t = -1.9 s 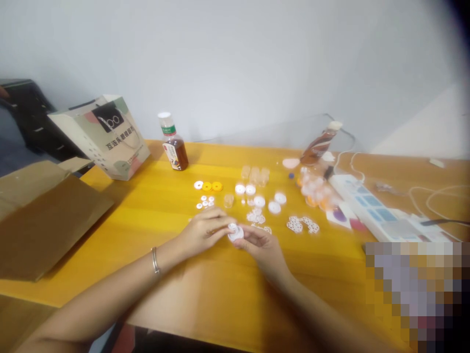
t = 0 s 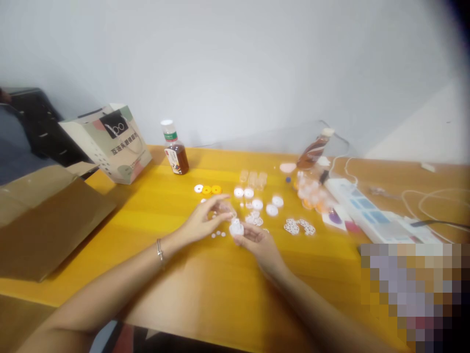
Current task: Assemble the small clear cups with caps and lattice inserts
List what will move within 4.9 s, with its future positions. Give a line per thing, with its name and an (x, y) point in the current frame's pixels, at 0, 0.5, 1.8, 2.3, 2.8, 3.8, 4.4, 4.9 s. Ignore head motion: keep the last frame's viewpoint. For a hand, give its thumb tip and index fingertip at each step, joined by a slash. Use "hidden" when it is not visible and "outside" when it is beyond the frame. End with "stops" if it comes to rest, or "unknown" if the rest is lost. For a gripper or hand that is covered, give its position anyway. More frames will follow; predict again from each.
yellow cap with white liner: (236, 229) (236, 234) (232, 243) (230, 244) (231, 241) (231, 242) (235, 247) (233, 240)
small clear cup: (225, 205) (232, 226) (230, 231) (228, 233) (228, 234) (227, 233) (230, 243) (228, 232)
left hand: (229, 214)/(231, 198) (234, 232)/(233, 224) (229, 231)/(238, 220) (228, 229)/(233, 218) (229, 231)/(233, 228) (228, 238)/(233, 226) (232, 238)/(225, 240) (227, 239)/(233, 223)
right hand: (234, 237)/(234, 224) (232, 239)/(229, 226) (235, 243)/(230, 242) (236, 244)/(230, 245) (229, 245)/(226, 237) (225, 250)/(225, 249) (228, 250)/(227, 248) (226, 249)/(229, 253)

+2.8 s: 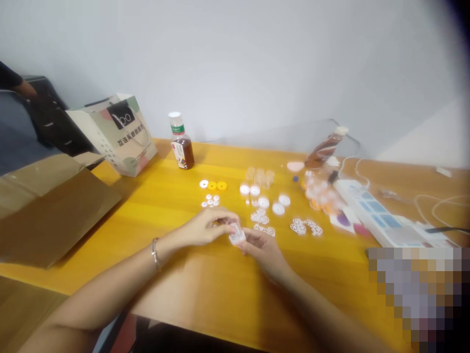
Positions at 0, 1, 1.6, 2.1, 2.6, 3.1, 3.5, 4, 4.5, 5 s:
left hand: (236, 229)/(241, 226) (236, 235)/(241, 224) (239, 236)/(231, 237) (234, 237)/(240, 220) (241, 236)/(244, 228) (238, 235)/(249, 212) (235, 229)/(243, 210) (239, 236)/(242, 226) (237, 227)/(243, 214) (241, 236)/(243, 237)
right hand: (236, 242)/(233, 234) (232, 247)/(231, 247) (234, 247)/(234, 245) (234, 247)/(236, 251) (240, 242)/(238, 248) (243, 244)/(240, 249) (242, 243)/(238, 248) (239, 250)/(237, 253) (242, 236)/(235, 241) (252, 228)/(235, 238)

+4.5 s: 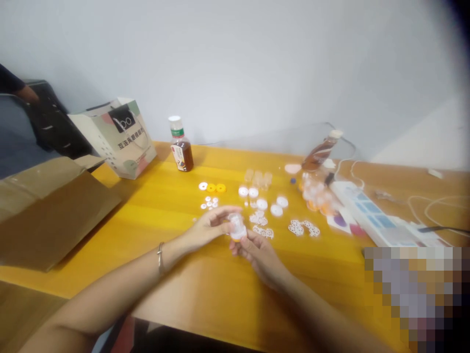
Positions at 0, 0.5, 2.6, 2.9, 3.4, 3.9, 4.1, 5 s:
yellow cap with white liner: (203, 185) (203, 185) (203, 185) (203, 185) (203, 185) (201, 185) (230, 238) (243, 239)
left hand: (236, 227)/(241, 215) (240, 237)/(242, 237) (236, 313)/(255, 278) (237, 311)/(254, 279) (200, 192)/(203, 185) (203, 187)/(202, 182) (232, 243)/(232, 229) (213, 213)/(216, 212)
right hand: (241, 236)/(234, 242) (250, 228)/(234, 238) (318, 204)/(332, 211) (250, 247)/(258, 259) (245, 250)/(253, 260) (246, 248)/(257, 261) (242, 244)/(239, 239) (244, 245)/(243, 231)

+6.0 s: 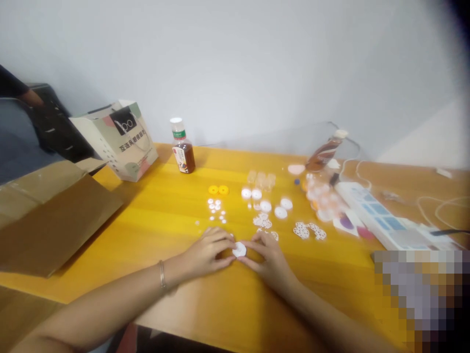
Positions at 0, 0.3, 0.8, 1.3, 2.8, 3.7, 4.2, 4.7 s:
left hand: (234, 258)/(239, 250) (236, 261)/(241, 255) (197, 229)/(198, 230) (203, 231)/(202, 235) (240, 252)/(242, 249) (240, 251)/(244, 248) (232, 257)/(243, 250) (231, 260)/(241, 255)
right hand: (242, 254)/(240, 244) (243, 254)/(241, 245) (244, 255)/(243, 241) (251, 248)/(248, 246) (249, 255)/(246, 245) (244, 255)/(243, 247) (245, 255)/(241, 251) (250, 257)/(238, 254)

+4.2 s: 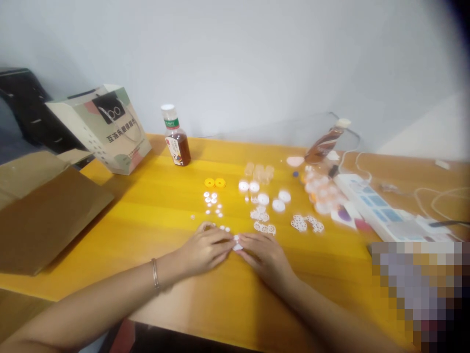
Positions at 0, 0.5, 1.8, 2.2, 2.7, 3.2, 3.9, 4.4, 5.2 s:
left hand: (228, 250)/(239, 244) (228, 253)/(238, 248) (212, 206)/(215, 206) (210, 206)/(211, 207) (210, 209)/(207, 207) (234, 241)/(239, 239) (231, 242)/(238, 241) (227, 245)/(239, 243) (227, 242)/(241, 241)
right hand: (241, 249)/(238, 245) (247, 251)/(235, 248) (244, 241)/(244, 232) (243, 242)/(240, 229) (243, 245)/(240, 229) (240, 251)/(236, 233) (242, 251)/(236, 234) (244, 251)/(240, 234) (244, 249)/(243, 242)

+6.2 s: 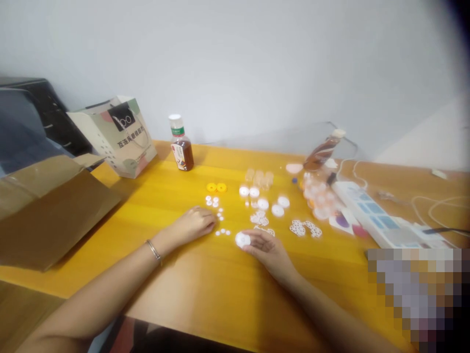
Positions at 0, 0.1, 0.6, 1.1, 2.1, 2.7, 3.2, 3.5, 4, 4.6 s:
yellow cap with white liner: (242, 240) (242, 240) (243, 240) (244, 241) (241, 241) (242, 239) (238, 251) (237, 253) (242, 247) (241, 246)
left hand: (215, 223)/(214, 224) (219, 226)/(221, 225) (234, 248)/(239, 246) (234, 248)/(240, 248) (240, 240)/(239, 233) (238, 238)/(238, 234) (235, 257)/(235, 258) (218, 233)/(214, 246) (234, 250)/(238, 247) (239, 249)/(239, 247)
right hand: (244, 247)/(243, 233) (243, 247)/(242, 233) (243, 249)/(242, 234) (243, 249)/(242, 234) (242, 249)/(239, 232) (243, 247)/(242, 232) (236, 260)/(240, 245) (235, 264)/(239, 248) (238, 256)/(244, 242) (238, 256)/(244, 240)

